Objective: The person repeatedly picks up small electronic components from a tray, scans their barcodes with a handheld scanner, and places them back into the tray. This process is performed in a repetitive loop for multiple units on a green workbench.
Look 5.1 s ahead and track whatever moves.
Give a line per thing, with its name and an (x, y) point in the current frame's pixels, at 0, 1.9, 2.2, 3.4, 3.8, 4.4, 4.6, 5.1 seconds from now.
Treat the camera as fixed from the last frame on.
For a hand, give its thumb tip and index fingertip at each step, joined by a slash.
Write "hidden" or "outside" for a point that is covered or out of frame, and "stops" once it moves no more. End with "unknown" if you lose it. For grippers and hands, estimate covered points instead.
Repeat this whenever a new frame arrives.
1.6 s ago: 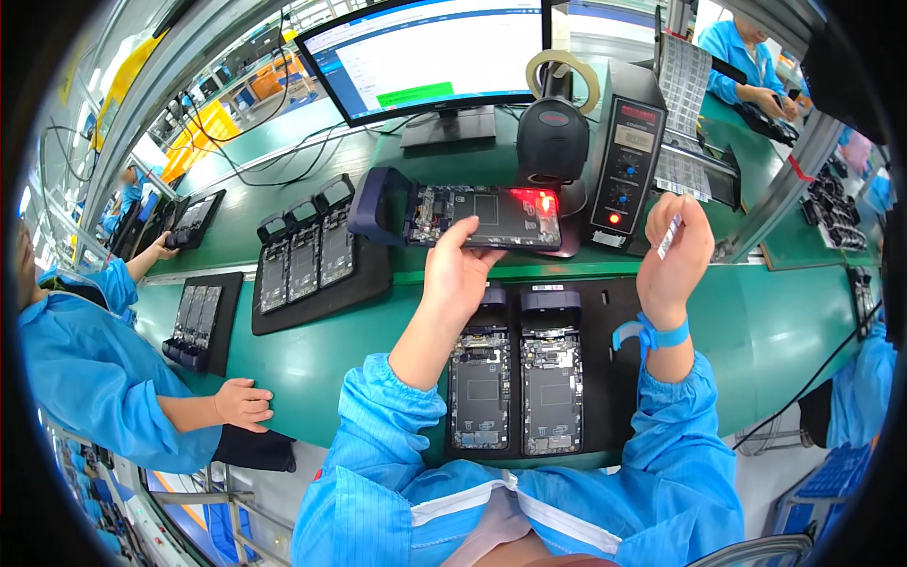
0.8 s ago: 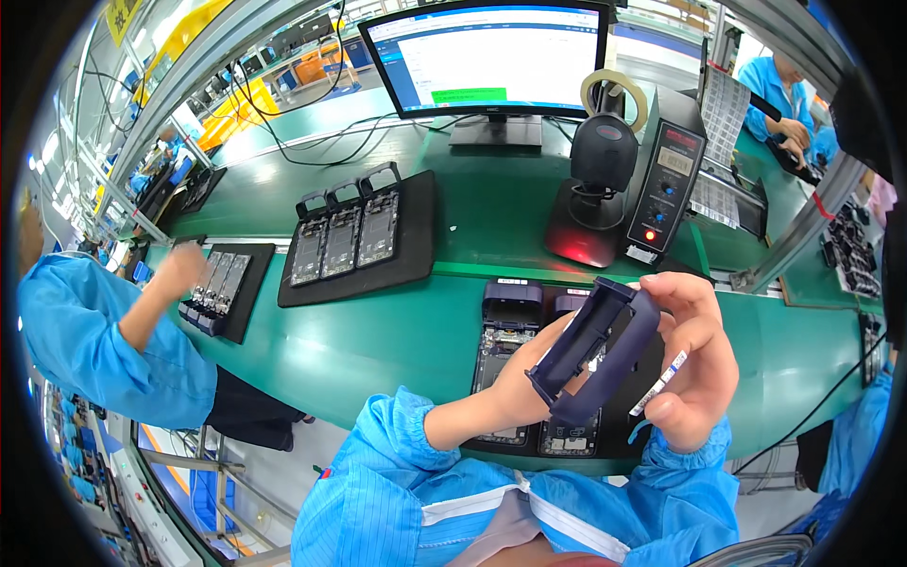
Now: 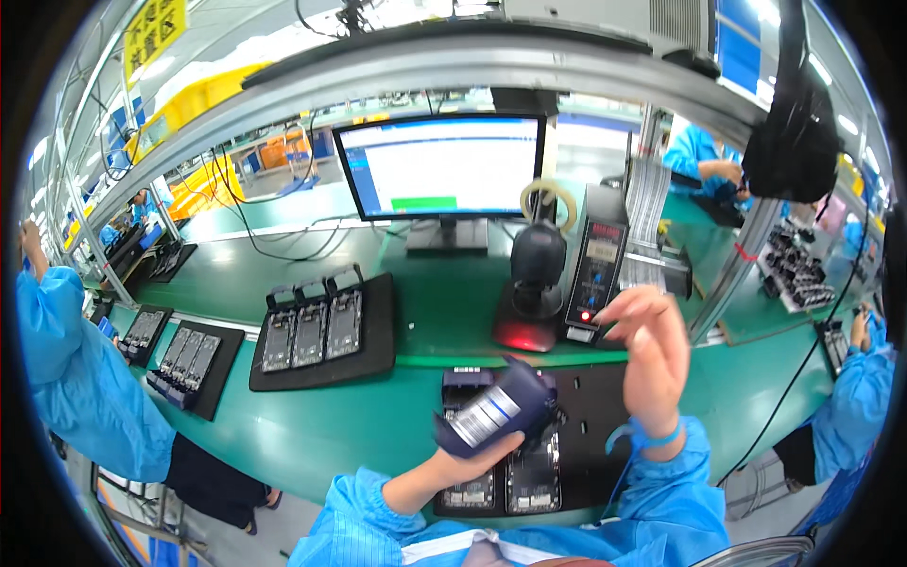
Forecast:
open purple handheld terminal: (496, 411) (403, 413) (400, 414) (413, 416) (498, 424) (611, 428) (603, 433) (585, 432)
small white barcode label: hidden hidden hidden hidden (472, 359) (607, 359) (596, 365) (581, 363)
left hand: (523, 439)/(516, 387) (393, 411)/(418, 407) (393, 412)/(416, 405) (408, 420)/(414, 393) (482, 448)/(466, 396) (458, 471)/(441, 430) (454, 473)/(441, 430) (458, 464)/(443, 423)
right hand: (635, 333)/(630, 308) outside/(480, 8) outside/(476, 7) (671, 461)/(691, 387) (536, 461)/(539, 433) (636, 454)/(645, 427) (625, 457)/(636, 430) (608, 451)/(620, 432)

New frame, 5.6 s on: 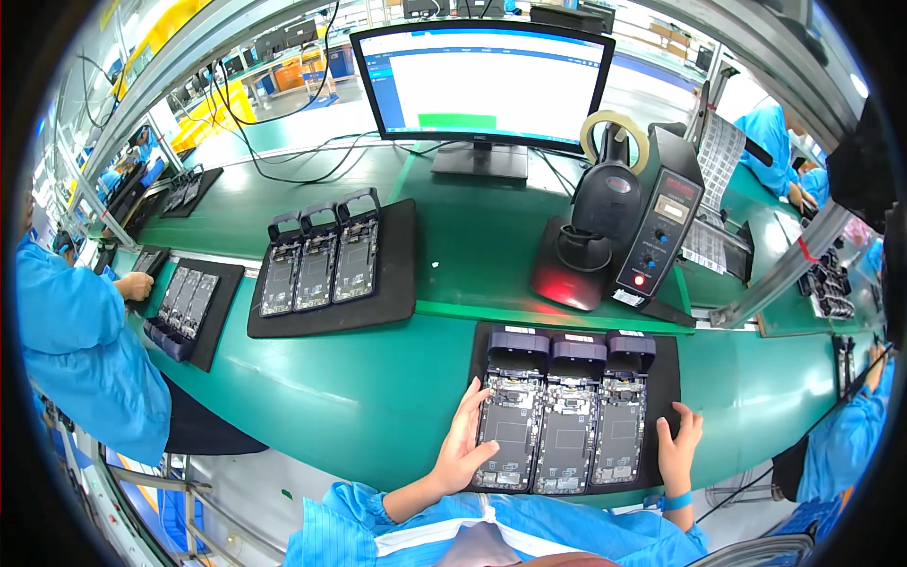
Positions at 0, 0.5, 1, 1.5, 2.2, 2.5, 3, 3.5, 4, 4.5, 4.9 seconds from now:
left hand: (495, 447)/(484, 390) (488, 440)/(492, 382) (486, 432)/(475, 389) (471, 428)/(448, 380) (483, 422)/(479, 382) (502, 428)/(506, 396) (505, 444)/(504, 404) (504, 442)/(503, 405) (501, 445)/(501, 407) (503, 444)/(504, 405) (504, 440)/(502, 393)
right hand: (663, 425)/(678, 408) (663, 425)/(677, 409) (718, 377)/(727, 364) (745, 320)/(740, 310) (667, 397)/(670, 376) (670, 397)/(671, 375) (651, 404)/(663, 376) (661, 379)/(674, 341) (606, 371)/(611, 336) unknown

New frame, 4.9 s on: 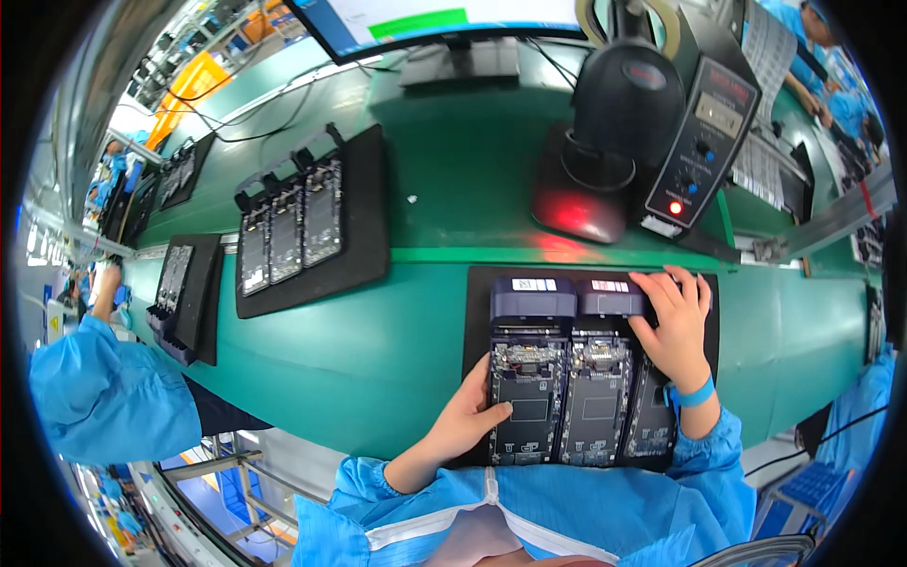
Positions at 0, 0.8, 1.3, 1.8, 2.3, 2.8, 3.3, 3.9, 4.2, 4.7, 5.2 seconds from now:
open purple handheld terminal: (652, 390) (652, 390) (652, 390) (652, 390) (652, 390) (668, 364) (660, 385) (787, 372) (810, 372) stops
open purple handheld terminal: (529, 374) (522, 372) (522, 372) (522, 372) (522, 372) (522, 372) (522, 372) (711, 358) (755, 357) stops
open purple handheld terminal: (598, 376) (598, 376) (598, 376) (598, 376) (598, 376) (598, 376) (598, 376) (751, 362) (789, 363) stops
black foam tray: (588, 369) (588, 369) (588, 369) (588, 369) (588, 369) (588, 369) (588, 369) (756, 390) (820, 418) (820, 418) (775, 363)
small white barcode label: hidden hidden hidden hidden hidden (678, 284) (666, 295) (793, 290) (817, 300) stops
left hand: (512, 408)/(508, 349) (502, 412)/(478, 347) (502, 411)/(478, 347) (502, 412)/(481, 346) (499, 407)/(475, 344) (487, 400)/(473, 349) (459, 427)/(451, 380) (649, 423)/(667, 378) (623, 432)/(650, 401) (589, 414)/(615, 384) (716, 398)/(709, 359)

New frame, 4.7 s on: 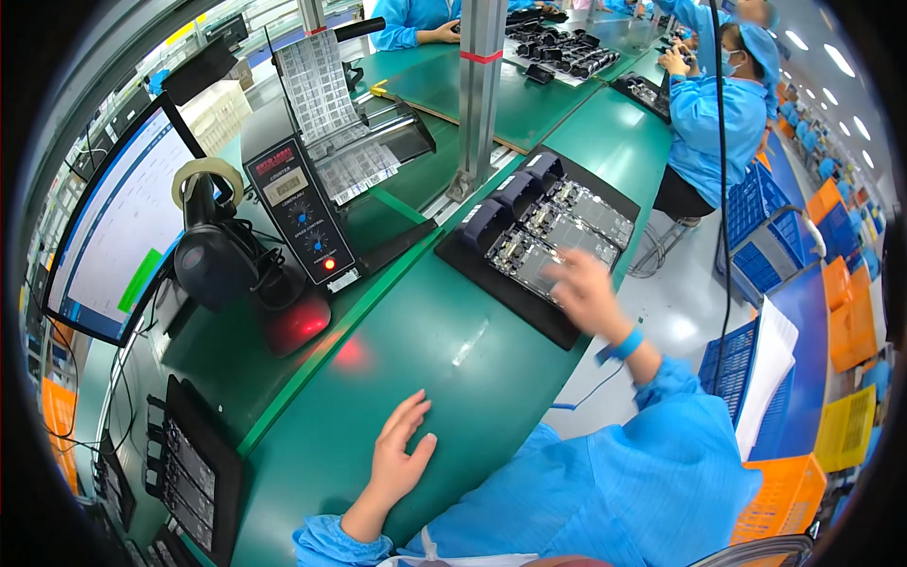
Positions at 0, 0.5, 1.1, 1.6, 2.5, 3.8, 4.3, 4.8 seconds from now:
open purple handheld terminal: (581, 200) (581, 200) (610, 161) (423, 75) hidden hidden hidden hidden
open purple handheld terminal: (522, 257) (522, 257) (530, 136) (431, 109) hidden hidden hidden hidden
open purple handheld terminal: (556, 225) (556, 225) (570, 149) (426, 92) hidden hidden hidden hidden
black foam tray: (539, 241) (544, 242) (566, 159) (440, 100) hidden hidden hidden hidden
black foam tray: (198, 475) (198, 475) (198, 475) (198, 475) (201, 470) (397, 415) stops
open purple handheld terminal: (176, 496) (176, 496) (176, 496) (176, 496) (180, 500) (349, 438) (348, 442) (281, 451)
open purple handheld terminal: (181, 469) (181, 469) (181, 469) (181, 469) (182, 487) (369, 432) stops
open purple handheld terminal: (186, 441) (186, 441) (186, 441) (186, 441) (185, 453) (391, 386) stops
left hand: (433, 433)/(427, 399) (523, 319)/(499, 300) (517, 174)/(496, 169) (530, 236)/(530, 217) (195, 521)/(190, 525) (359, 481)/(318, 459) (351, 442)/(343, 426) (295, 446)/(294, 406)
right hand: (564, 284)/(557, 261) (596, 183)/(602, 189) (641, 173)/(638, 177) (516, 108)/(518, 103) (224, 424)/(230, 415) (507, 298)/(502, 270) (396, 157)/(398, 172) (294, 280)/(292, 286)

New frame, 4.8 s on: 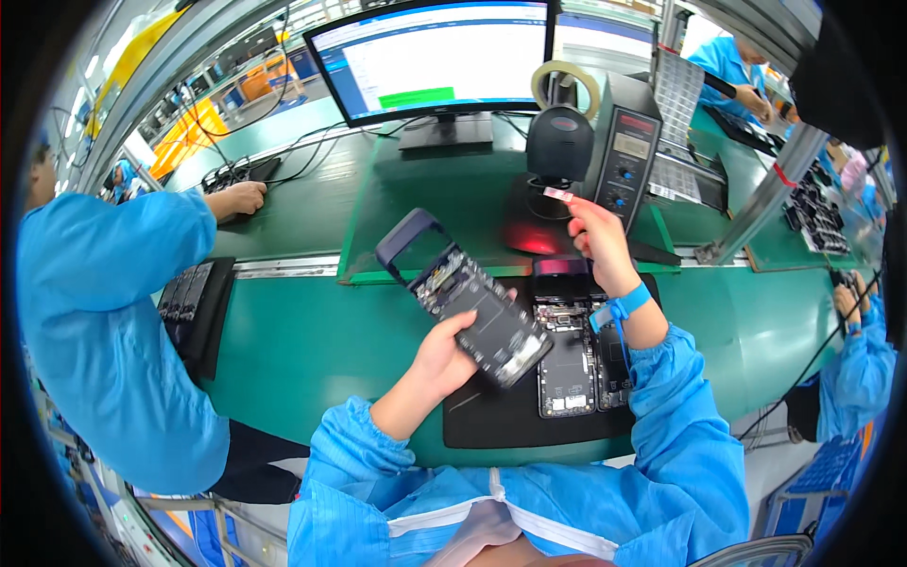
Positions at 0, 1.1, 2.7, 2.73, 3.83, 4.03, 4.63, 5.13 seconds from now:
open purple handheld terminal: (468, 302) (484, 306) (500, 352) stops
open purple handheld terminal: (564, 340) (564, 340) (564, 340) (564, 340) (471, 210) (488, 247) (544, 293) (546, 302)
small white barcode label: (557, 194) (542, 315) (460, 270) stops
small white barcode label: hidden hidden hidden hidden (693, 221) (615, 234) (585, 283) (558, 298)
left hand: (476, 309)/(497, 284) (487, 339)/(488, 319) (523, 375)/(494, 316) (540, 377)/(510, 318) (484, 209)/(495, 203) (519, 280)/(516, 259) (541, 339)/(541, 321) (541, 342)/(537, 314)
right hand: (580, 207)/(571, 208) (518, 328)/(534, 296) (671, 190)/(666, 194) (672, 190)/(667, 193) (706, 192)/(688, 210) (603, 247)/(607, 214) (575, 288)/(581, 270) (561, 302)/(580, 264)

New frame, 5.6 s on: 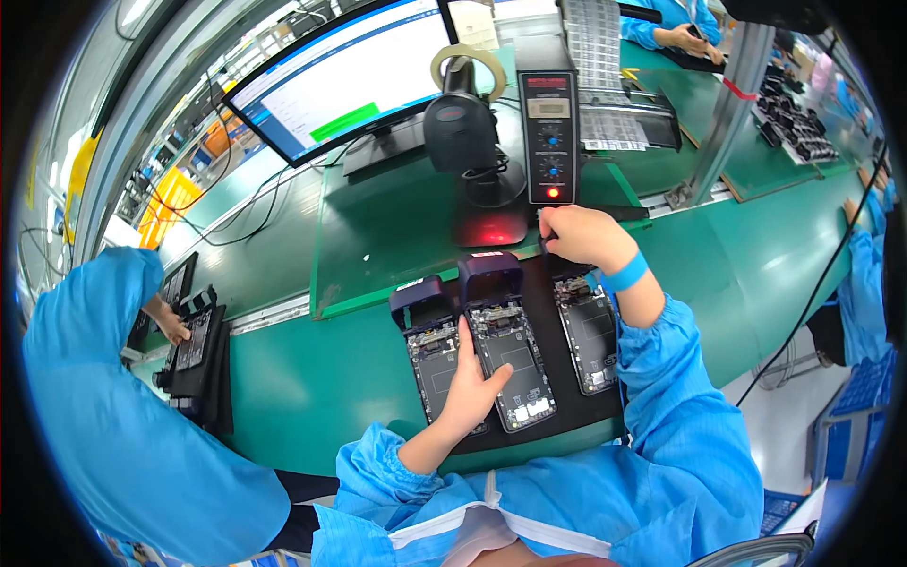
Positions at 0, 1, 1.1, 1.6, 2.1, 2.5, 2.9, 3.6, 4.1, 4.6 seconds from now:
black foam tray: (522, 357) (522, 357) (522, 357) (522, 357) (522, 357) (522, 357) (522, 357) (522, 357) (523, 348) (672, 296)
open purple handheld terminal: (435, 357) (435, 357) (435, 357) (435, 357) (435, 357) (435, 357) (435, 357) (435, 357) (453, 347) (640, 299)
open purple handheld terminal: (505, 344) (502, 345) (502, 345) (502, 345) (502, 345) (502, 345) (502, 345) (502, 345) (519, 334) (687, 285)
open purple handheld terminal: (585, 323) (462, 321) (446, 303) (396, 233) (550, 276) (530, 273) (538, 291) (615, 324) (579, 318) (721, 266)
small white barcode label: (410, 285) (410, 285) (410, 285) (410, 285) (410, 285) (410, 285) (410, 285) (410, 285) (434, 274) (617, 233)
small white barcode label: (486, 255) hidden hidden hidden (468, 265) (468, 265) (468, 265) (468, 265) (490, 255) (659, 212)
small white barcode label: hidden (571, 180) (482, 193) (599, 183) (550, 279) (546, 265) (510, 248) (592, 238) (558, 239) (695, 199)
left hand: (513, 372)/(467, 320) (469, 346)/(471, 315) (448, 323)/(454, 298) (403, 237)/(412, 227) (565, 310)/(556, 256) (549, 308)/(540, 259) (555, 341)/(548, 285) (432, 399)/(413, 369) (450, 403)/(436, 364) (620, 379)/(633, 335)
right hand: (554, 246)/(552, 234) (589, 150)/(584, 174) (500, 192)/(493, 196) (597, 143)/(595, 175) (537, 307)/(557, 260) (519, 282)/(532, 235) (555, 246)/(532, 203) (625, 293)/(632, 265) (595, 326)/(613, 265) (622, 379)/(626, 342)

